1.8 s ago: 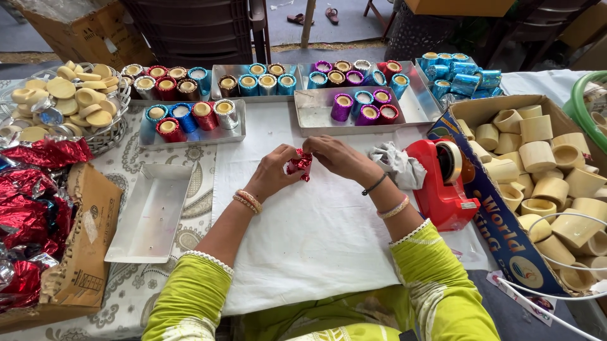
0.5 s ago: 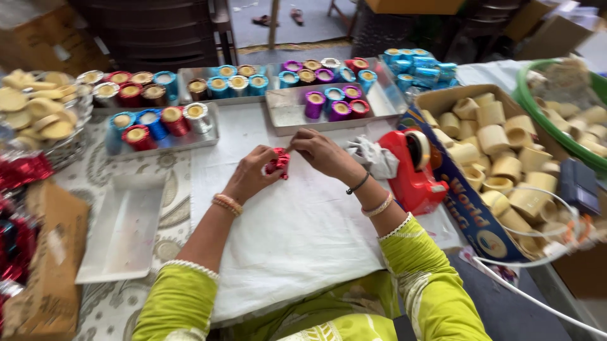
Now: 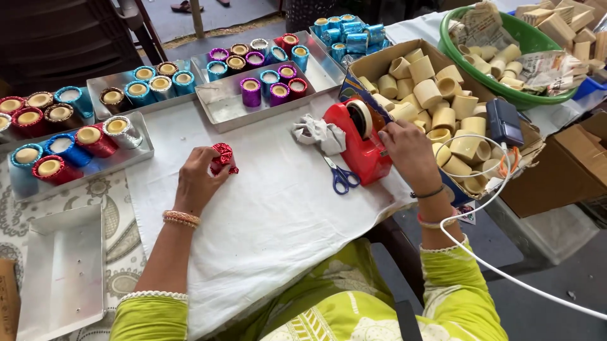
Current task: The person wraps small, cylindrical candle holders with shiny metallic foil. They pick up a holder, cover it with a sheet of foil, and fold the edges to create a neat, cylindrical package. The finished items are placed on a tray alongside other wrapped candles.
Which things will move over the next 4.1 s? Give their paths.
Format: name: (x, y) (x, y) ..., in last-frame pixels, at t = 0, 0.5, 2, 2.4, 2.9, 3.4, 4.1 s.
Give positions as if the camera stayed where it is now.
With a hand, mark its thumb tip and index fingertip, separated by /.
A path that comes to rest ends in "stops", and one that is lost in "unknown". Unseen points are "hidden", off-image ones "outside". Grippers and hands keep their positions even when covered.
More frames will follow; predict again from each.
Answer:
left hand: (228, 166)/(217, 154) (225, 167)/(216, 155) (228, 170)/(217, 164) (228, 172)/(220, 161) (229, 172)/(218, 167) (227, 172)/(217, 162) (229, 172)/(218, 159)
right hand: (380, 132)/(385, 134) (381, 143)/(387, 144) (269, 153)/(272, 154) (218, 150)/(222, 150) (214, 154)/(215, 150) (216, 155)/(214, 139) (223, 149)/(227, 142)

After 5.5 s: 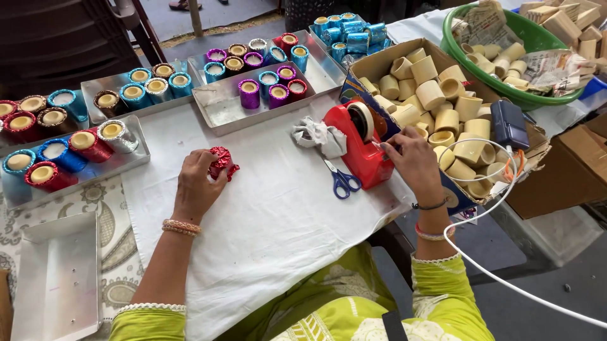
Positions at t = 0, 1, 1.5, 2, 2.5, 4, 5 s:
red foil-wrapped candle holder: (221, 162) (219, 162) (220, 165) (219, 168) (220, 168) (211, 150) (224, 161)
left hand: (223, 170)/(215, 158) (222, 170)/(211, 159) (226, 172)/(214, 163) (225, 171)/(211, 162) (229, 172)/(212, 160) (210, 160)/(190, 140) (219, 169)/(219, 156)
right hand: (383, 144)/(390, 146) (391, 164)/(393, 161) (330, 189)/(329, 184) (218, 157)/(225, 154) (214, 162)/(220, 141) (232, 123)/(219, 134) (236, 163)/(219, 147)

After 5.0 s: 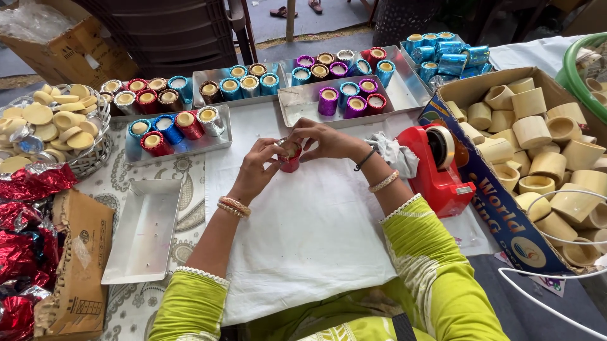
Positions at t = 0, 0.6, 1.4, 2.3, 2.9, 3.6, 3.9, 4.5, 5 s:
left hand: (283, 164)/(286, 152) (287, 159)/(281, 151) (288, 166)/(288, 158) (294, 165)/(292, 161) (289, 160)/(285, 154) (285, 158)/(278, 145) (285, 154)/(278, 145) (286, 173)/(287, 165) (286, 170)/(288, 166)
right hand: (300, 161)/(288, 143) (293, 161)/(291, 152) (291, 155)/(292, 148) (287, 156)/(291, 146) (289, 156)/(290, 147) (297, 172)/(291, 165) (297, 173)/(294, 168) (298, 167)/(290, 157) (291, 155)/(294, 148)

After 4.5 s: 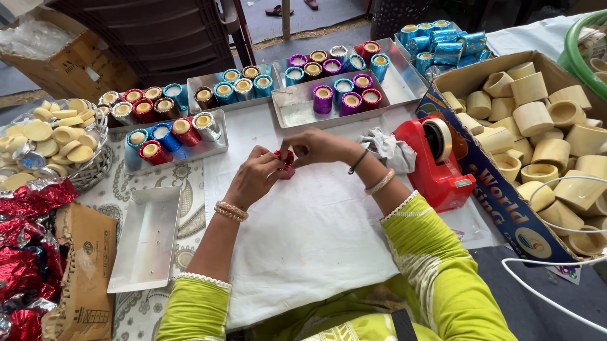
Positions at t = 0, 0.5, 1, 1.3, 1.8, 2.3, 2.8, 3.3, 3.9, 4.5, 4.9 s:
right hand: (293, 168)/(285, 159) (286, 156)/(289, 148) (281, 157)/(279, 147) (290, 139)/(286, 135) (280, 154)/(281, 148) (278, 145)/(276, 144) (280, 154)/(282, 150) (295, 164)/(289, 157) (293, 174)/(286, 164) (291, 171)/(290, 163) (290, 152)/(286, 144)

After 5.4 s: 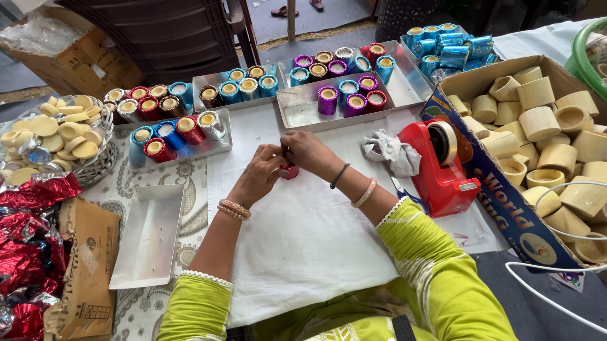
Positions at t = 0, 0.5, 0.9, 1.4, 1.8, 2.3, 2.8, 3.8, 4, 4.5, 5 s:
left hand: (282, 173)/(286, 166) (270, 154)/(274, 148) (280, 159)/(281, 153) (279, 167)/(278, 155) (291, 181)/(284, 158) (286, 181)/(283, 157) (281, 174)/(285, 166) (281, 175)/(289, 164) (281, 174)/(288, 165) (283, 173)/(286, 166) (285, 178)/(283, 158)
right hand: (286, 152)/(288, 149) (286, 150)/(288, 147) (285, 152)/(288, 149) (288, 145)/(290, 140) (298, 172)/(293, 163) (302, 169)/(292, 155) (298, 172)/(293, 167) (290, 146)/(288, 141) (290, 155)/(287, 151) (287, 158)/(288, 151) (300, 169)/(289, 162)

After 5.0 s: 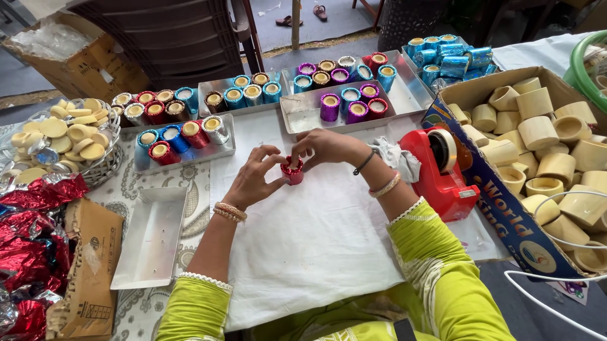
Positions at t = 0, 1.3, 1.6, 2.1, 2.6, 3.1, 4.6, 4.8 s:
red foil-wrapped candle holder: (292, 171) (292, 170) (293, 171) (294, 173) (296, 164) stops
left hand: (288, 181)/(285, 161) (293, 184)/(290, 155) (290, 184)/(289, 158) (284, 155)/(285, 152) (291, 150)/(290, 147) (290, 147)/(286, 144) (297, 150)/(296, 147) (297, 150)/(296, 146)
right hand: (302, 173)/(291, 166) (294, 148)/(295, 150) (294, 156)/(295, 155) (291, 159)/(295, 155) (296, 152)/(300, 141) (305, 137)/(304, 135) (310, 153)/(301, 156) (303, 154)/(301, 156)

